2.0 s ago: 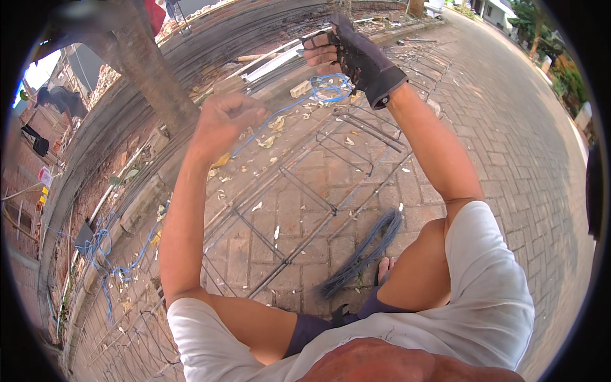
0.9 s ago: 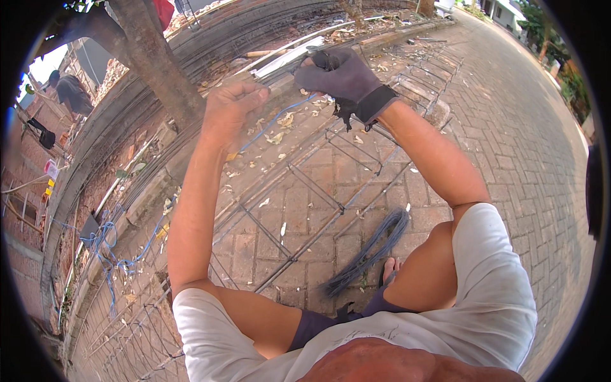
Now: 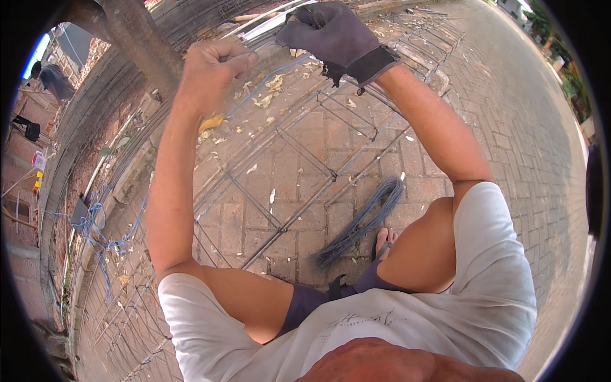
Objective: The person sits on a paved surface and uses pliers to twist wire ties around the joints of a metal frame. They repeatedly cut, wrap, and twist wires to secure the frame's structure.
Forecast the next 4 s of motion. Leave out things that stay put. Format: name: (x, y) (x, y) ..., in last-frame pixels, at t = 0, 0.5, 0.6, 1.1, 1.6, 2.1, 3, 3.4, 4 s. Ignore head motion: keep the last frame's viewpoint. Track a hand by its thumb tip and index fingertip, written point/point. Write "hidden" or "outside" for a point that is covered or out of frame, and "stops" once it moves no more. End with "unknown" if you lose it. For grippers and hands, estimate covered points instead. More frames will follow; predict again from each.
left hand: (253, 60)/(251, 63) (263, 56)/(260, 59) (266, 59)/(265, 56) (254, 62)/(253, 62) (251, 58)/(251, 55) (252, 55)/(253, 52) (251, 56)/(249, 53) (246, 57)/(247, 53) (283, 63)/(283, 77)
right hand: (284, 37)/(295, 36) (288, 46)/(290, 58) (285, 45)/(287, 60) (286, 46)/(290, 33) (287, 51)/(294, 41) (284, 45)/(291, 48) (280, 47)/(289, 38) (286, 43)/(288, 44) outside

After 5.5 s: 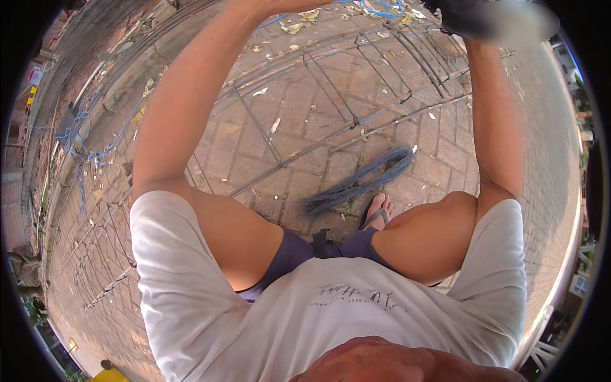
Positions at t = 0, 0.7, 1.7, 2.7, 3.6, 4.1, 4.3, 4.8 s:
small coil of thin tie wire: hidden outside (341, 36) (294, 38) (305, 59) (303, 60) (303, 61) (298, 59)
left hand: outside outside (321, 25)/(324, 23) (292, 36)/(289, 33) (305, 62)/(303, 58) (299, 63)/(300, 55) (302, 62)/(296, 60) (294, 67)/(289, 61)

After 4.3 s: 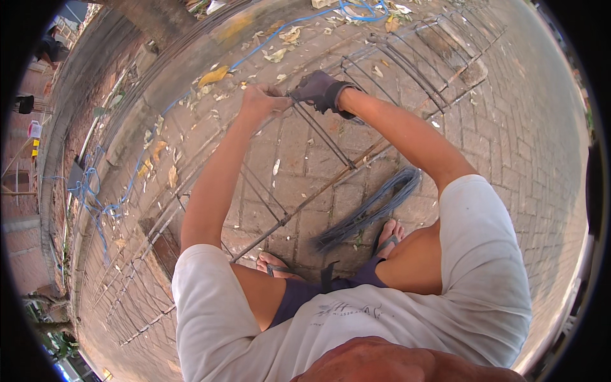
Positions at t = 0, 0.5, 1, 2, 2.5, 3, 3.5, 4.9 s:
long-handled steel pliers: (412, 67) (412, 67) (412, 67) (412, 67) (412, 67) (412, 67) (412, 67) (397, 60)
small coil of thin tie wire: (290, 97) (285, 97) (279, 98) (282, 98) (285, 97) (283, 95) (291, 82) (289, 75)
left hand: (289, 101)/(282, 100) (282, 107)/(276, 101) (273, 98)/(271, 85) (279, 105)/(264, 75) (285, 102)/(266, 71) (286, 99)/(259, 70) (295, 97)/(282, 69) (294, 81)/(281, 71)
right hand: (290, 98)/(303, 100) (286, 102)/(301, 104) (285, 98)/(296, 101) (290, 99)/(294, 102) (291, 101)/(293, 102) (289, 100)/(297, 102) (299, 81)/(303, 78) (391, 81)/(403, 63)

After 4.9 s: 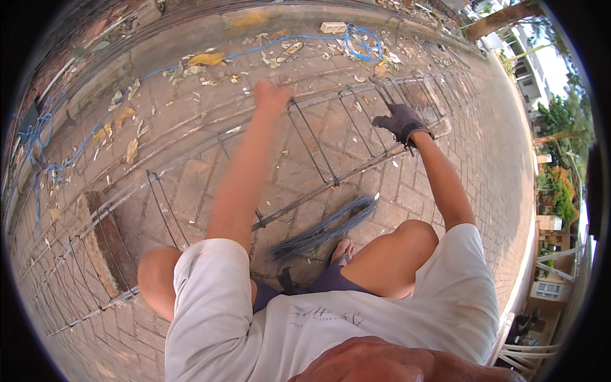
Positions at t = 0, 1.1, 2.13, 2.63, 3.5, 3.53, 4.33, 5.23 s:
long-handled steel pliers: (389, 103) (329, 65) (335, 77) (336, 75) (356, 81) (362, 84) (346, 72) (346, 79)
small coil of thin tie wire: (291, 84) (302, 54) (327, 62) (320, 62) hidden hidden hidden hidden
left hand: (295, 91)/(284, 78) (283, 114)/(287, 114) (282, 119)/(287, 115) (280, 120)/(286, 117) (311, 107)/(293, 64) (327, 105)/(304, 56) (358, 71)/(352, 35) (378, 68)/(368, 51)
right hand: (378, 118)/(390, 107) (347, 36)/(317, 39) (353, 59)/(358, 52) (351, 62)/(357, 51) (379, 90)/(383, 78) (377, 98)/(384, 88) (378, 54)/(382, 44) (395, 76)/(402, 68)

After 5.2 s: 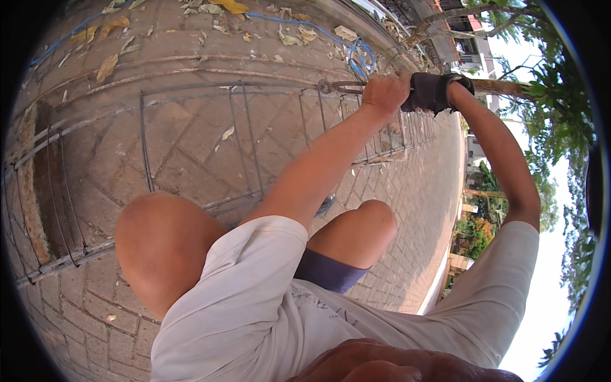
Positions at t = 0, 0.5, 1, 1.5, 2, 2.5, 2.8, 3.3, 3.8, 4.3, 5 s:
long-handled steel pliers: (361, 88) (362, 84) (369, 79) (366, 92) (371, 85) (387, 116) (384, 82) (380, 81) (373, 87) stops
small coil of thin tie wire: hidden hidden hidden hidden hidden (346, 93) (317, 59) (297, 48) (262, 64) (265, 68) (245, 71)
left hand: (398, 94)/(397, 77) (399, 89)/(402, 70) (396, 87)/(397, 78) (404, 108)/(408, 85) (402, 105)/(412, 85) (352, 93)/(351, 91) (320, 54)/(322, 52) (279, 28)/(283, 25) (243, 43)/(241, 45) (249, 46)/(247, 46) (300, 10)/(296, 13)
right hand: (411, 107)/(417, 103) (410, 90)/(415, 78) (424, 83)/(420, 59) (417, 116)/(421, 115) (413, 112)/(419, 126) (403, 152)/(395, 152) (414, 117)/(412, 99) (421, 108)/(413, 87) (410, 92)/(396, 70) (410, 82)/(410, 63) (406, 100)/(405, 95)

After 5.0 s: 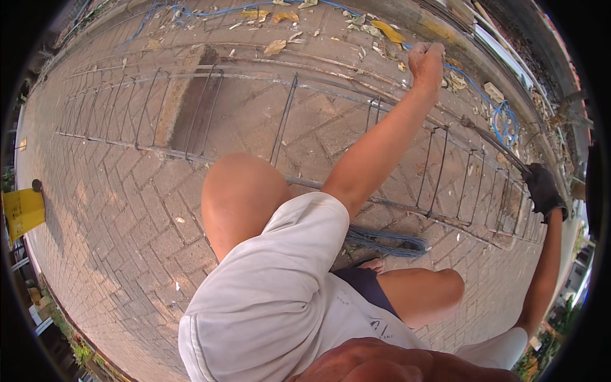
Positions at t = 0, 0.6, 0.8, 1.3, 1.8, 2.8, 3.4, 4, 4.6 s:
long-handled steel pliers: (498, 146) (341, 84) (324, 108) (340, 128) (340, 128) (340, 118) (335, 116) (242, 140) (244, 108)
small coil of thin tie wire: (375, 84) (153, 59) (117, 180) (244, 212) (162, 197) hidden hidden hidden hidden
right hand: (525, 173)/(526, 168) (377, 113)/(388, 109) (360, 129)/(371, 112) (252, 216)/(239, 164) (155, 214)/(166, 202) (356, 137)/(366, 104) (357, 125)/(368, 115) (238, 116)/(240, 124) (242, 91)/(237, 100)

